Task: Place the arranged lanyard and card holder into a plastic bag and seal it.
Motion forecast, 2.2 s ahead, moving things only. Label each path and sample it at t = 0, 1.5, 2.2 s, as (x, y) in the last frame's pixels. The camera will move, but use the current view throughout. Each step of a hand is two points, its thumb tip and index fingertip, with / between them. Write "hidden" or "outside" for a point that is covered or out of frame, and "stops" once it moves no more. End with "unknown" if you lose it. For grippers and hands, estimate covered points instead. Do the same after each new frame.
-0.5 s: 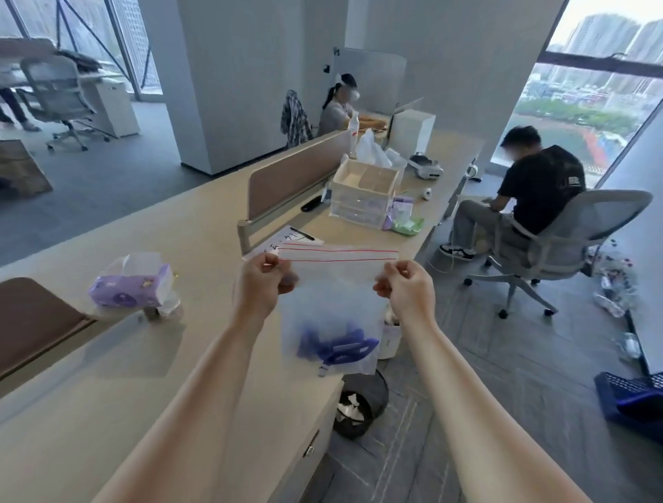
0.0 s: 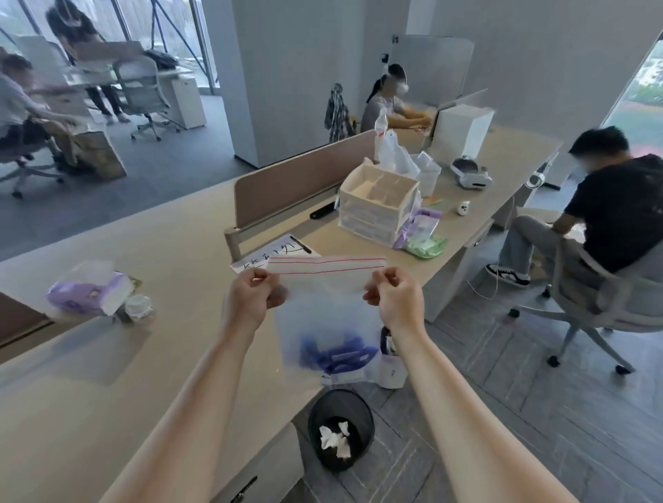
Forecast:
clear zip bag containing blue lanyard and card holder: (327, 319) (351, 282) (312, 291)
left hand: (276, 276)/(274, 279) (301, 275)/(306, 276) (265, 277)/(267, 279)
right hand: (380, 269)/(373, 277) (355, 238)/(356, 245) (312, 247)/(312, 252)

